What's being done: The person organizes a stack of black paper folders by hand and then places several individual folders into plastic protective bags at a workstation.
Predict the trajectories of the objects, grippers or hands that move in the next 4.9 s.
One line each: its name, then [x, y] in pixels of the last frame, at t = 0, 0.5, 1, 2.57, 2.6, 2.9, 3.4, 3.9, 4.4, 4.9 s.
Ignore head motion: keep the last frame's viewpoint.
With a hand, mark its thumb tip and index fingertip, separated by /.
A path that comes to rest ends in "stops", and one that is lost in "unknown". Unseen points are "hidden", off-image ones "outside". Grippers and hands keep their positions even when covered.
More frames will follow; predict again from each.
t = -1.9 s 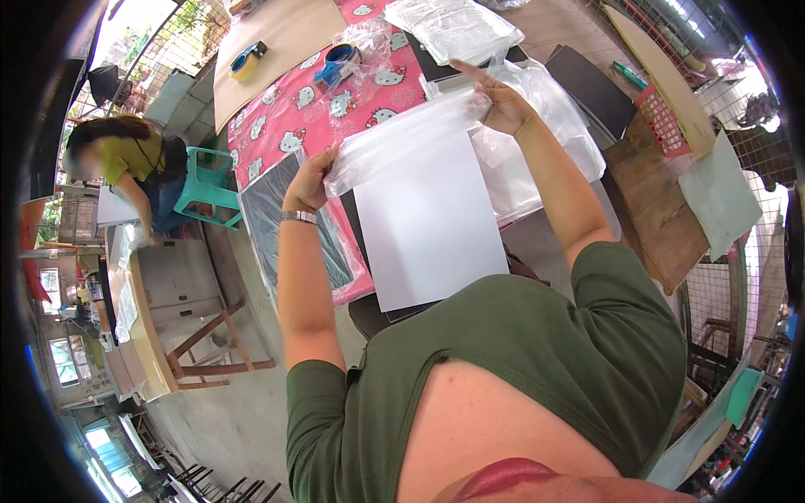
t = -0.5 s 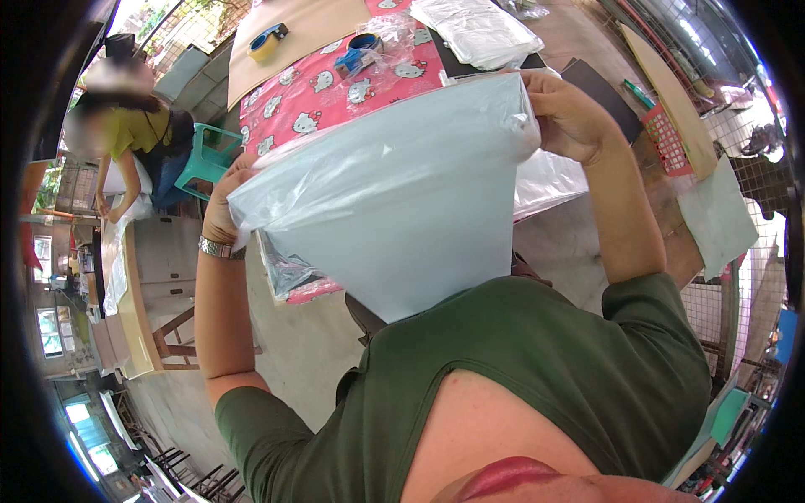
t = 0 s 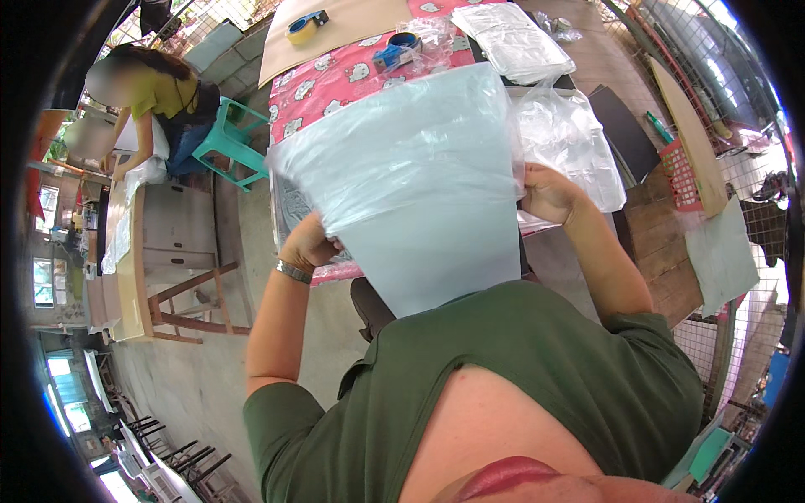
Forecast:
white folder sheet: [415, 195] [441, 210] [407, 213] [316, 192] stops
clear plastic bag: [400, 151] [439, 201] [407, 211] [316, 192] stops
clear plastic bag: [563, 148] [563, 148] [563, 148] [454, 204] [452, 205] [432, 209] [395, 221] [424, 232] [429, 224] [456, 199]
left hand: [330, 205]/[346, 206] [382, 281]/[391, 284] [352, 300]/[370, 297] [385, 170]/[386, 168] [381, 168]/[379, 167] [376, 162]/[369, 154] [391, 177]/[378, 149] [400, 211]/[403, 200] [350, 260]/[363, 243] [380, 236]/[389, 232]
right hand: [509, 172]/[489, 169] [520, 246]/[515, 249] [492, 264]/[496, 261] [458, 137]/[465, 143] [456, 138]/[462, 144] [446, 142]/[443, 141] [425, 155]/[415, 149] [425, 166]/[428, 175] [507, 151]/[508, 171] [495, 142]/[486, 152]

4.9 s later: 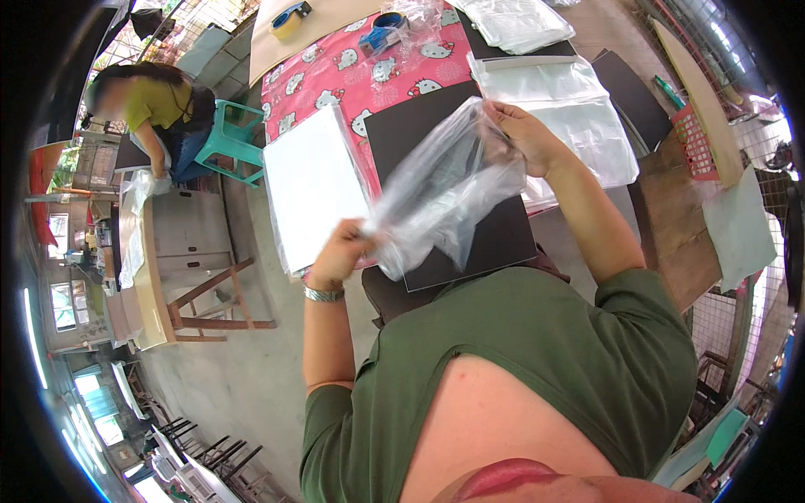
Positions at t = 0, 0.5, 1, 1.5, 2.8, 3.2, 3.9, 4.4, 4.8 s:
black folder sheet: [447, 186] [447, 186] [445, 191] [453, 194] [468, 297] [475, 243] [432, 188] [418, 213] [318, 195]
clear plastic bag: [443, 191] [433, 156] [418, 110] [424, 114] [471, 278] [469, 229] [429, 174] [417, 208] [318, 196]
left hand: [375, 231]/[385, 225] [335, 183]/[355, 174] [360, 123]/[361, 120] [365, 124]/[370, 133] [267, 297]/[293, 253] [367, 270]/[381, 258] [387, 269]/[391, 269] [387, 294]/[393, 293] [288, 265]/[289, 259]
right hand: [488, 120]/[479, 132] [496, 103]/[488, 107] [471, 88]/[463, 78] [474, 90]/[478, 91] [653, 188]/[582, 125] [581, 217]/[554, 197] [529, 220]/[527, 208] [511, 252]/[503, 237] [479, 216]/[468, 204]

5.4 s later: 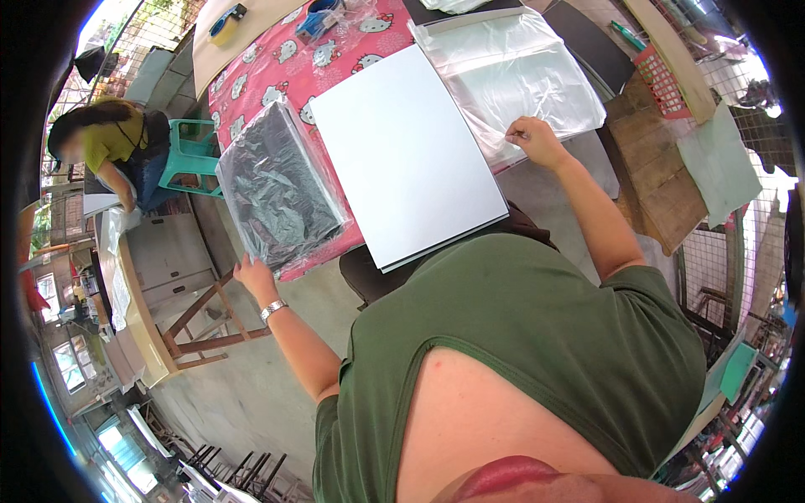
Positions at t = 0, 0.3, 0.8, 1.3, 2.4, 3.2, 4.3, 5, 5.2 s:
white folder sheet: [406, 157] [406, 157] [406, 157] [406, 157] [406, 157] [406, 157] [409, 157] [347, 148] [324, 189]
clear plastic bag: [509, 82] [506, 82] [511, 81] [489, 144] [385, 189] [354, 139] [362, 80] [305, 63] [325, 137]
left hand: [253, 262]/[244, 257] [298, 207]/[288, 198] [405, 164]/[399, 143] [448, 135]/[442, 119] [285, 210]/[293, 187] [274, 161]/[288, 147] [304, 107]/[304, 110] [209, 123]/[212, 129] [192, 241]/[203, 241]
right hand: [508, 139]/[508, 133] [505, 135]/[507, 129] [513, 106]/[512, 105] [485, 144]/[489, 125] [425, 53]/[424, 64] [426, 101]/[413, 96] [410, 51]/[411, 45] outside [503, 4]/outside

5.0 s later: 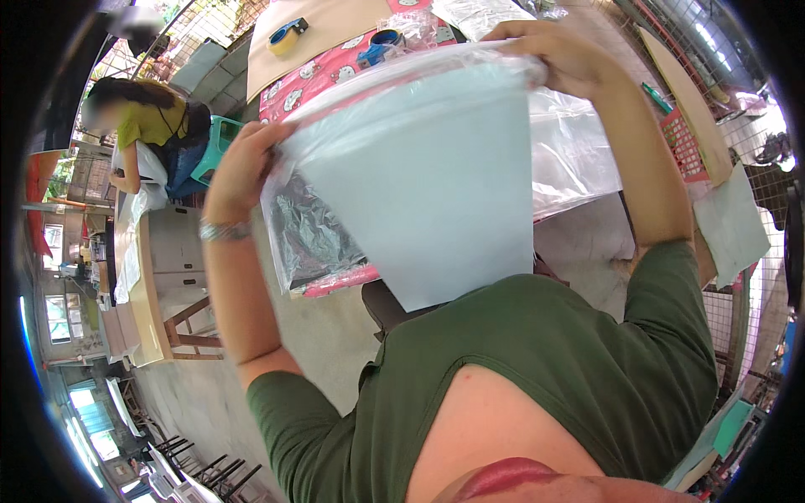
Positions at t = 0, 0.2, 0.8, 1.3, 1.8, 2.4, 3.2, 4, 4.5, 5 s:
white folder sheet: [428, 182] [431, 214] [423, 217] [416, 223] [378, 210] [319, 193] stops
clear plastic bag: [402, 98] [434, 171] [414, 203] [415, 221] [378, 210] [319, 193] stops
clear plastic bag: [572, 151] [572, 151] [572, 151] [572, 151] [549, 147] [532, 149] [437, 212] [434, 263] [426, 215] [436, 204]
left hand: [283, 125]/[284, 131] [262, 231]/[270, 234] [375, 275]/[378, 274] [389, 312]/[402, 311] [324, 298]/[326, 296] [305, 252]/[281, 244] [437, 212]/[425, 197] [309, 225]/[323, 214] [323, 221]/[333, 208] [312, 204]/[328, 195]
right hand: [502, 46]/[483, 49] [574, 87]/[539, 64] [525, 223]/[519, 218] [510, 264]/[507, 242] [536, 190]/[533, 176] [522, 171]/[521, 169] [436, 160]/[430, 160] [505, 278]/[480, 280] [481, 170]/[481, 168] [497, 166]/[479, 162]

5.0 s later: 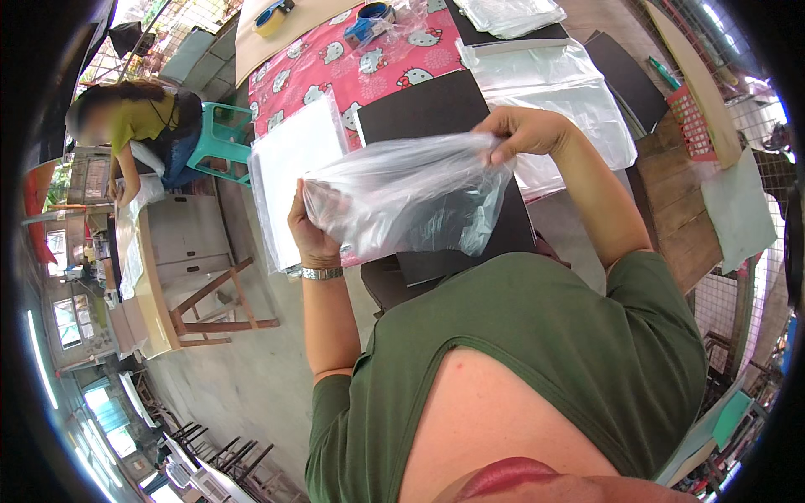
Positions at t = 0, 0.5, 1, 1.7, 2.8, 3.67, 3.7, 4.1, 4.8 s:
black folder sheet: [440, 174] [440, 174] [440, 174] [441, 169] [245, 378] [214, 412] [212, 416] [261, 366] [380, 195]
clear plastic bag: [409, 195] [416, 177] [422, 114] [410, 76] [346, 188] [320, 225] [319, 229] [338, 208] [366, 150]
left hand: [299, 189]/[315, 178] [311, 186]/[327, 175] [332, 139]/[346, 133] [346, 95]/[348, 110] [220, 274]/[218, 235] [226, 315]/[171, 298] [227, 319]/[170, 306] [219, 289]/[213, 261] [315, 248]/[316, 231]
right hand: [492, 142]/[472, 138] [487, 154]/[481, 153] [487, 91]/[469, 78] [465, 44]/[473, 43] [571, 72]/[530, 45] [504, 87]/[479, 72] [500, 87]/[475, 71] [511, 98]/[483, 79] [515, 138]/[499, 126]

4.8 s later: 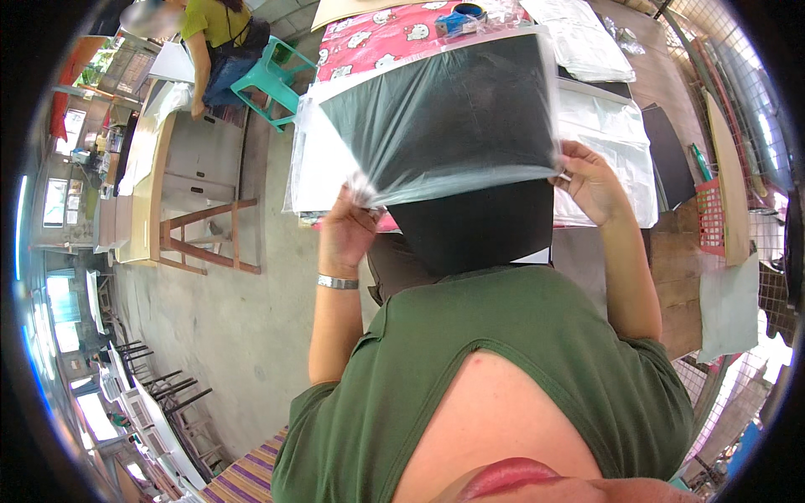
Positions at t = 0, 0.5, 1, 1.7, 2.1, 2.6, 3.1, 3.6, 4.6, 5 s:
black folder sheet: [455, 157] [473, 183] [476, 183] [436, 170] [343, 142] stops
clear plastic bag: [443, 119] [476, 176] [483, 179] [438, 163] [344, 133] [351, 136] [351, 135] [349, 141] stops
clear plastic bag: [604, 145] [604, 145] [604, 145] [596, 155] [596, 153] [596, 153] [596, 151] [594, 151] [491, 211] [488, 206]
left hand: [351, 194]/[358, 179] [406, 256]/[410, 251] [423, 263]/[421, 269] [366, 232]/[362, 224] [285, 193]/[272, 182] [369, 181]/[371, 166] [389, 195]/[388, 189] [385, 216]/[380, 204] [480, 181]/[478, 173] [485, 178]/[481, 176]
right hand: [569, 162]/[558, 148] [552, 236]/[548, 230] [534, 251]/[527, 245] [602, 182]/[609, 183] [604, 190]/[614, 181] [607, 173]/[611, 167] [612, 176]/[613, 168] [591, 183]/[592, 177] [505, 171]/[506, 171] [509, 137]/[503, 142]

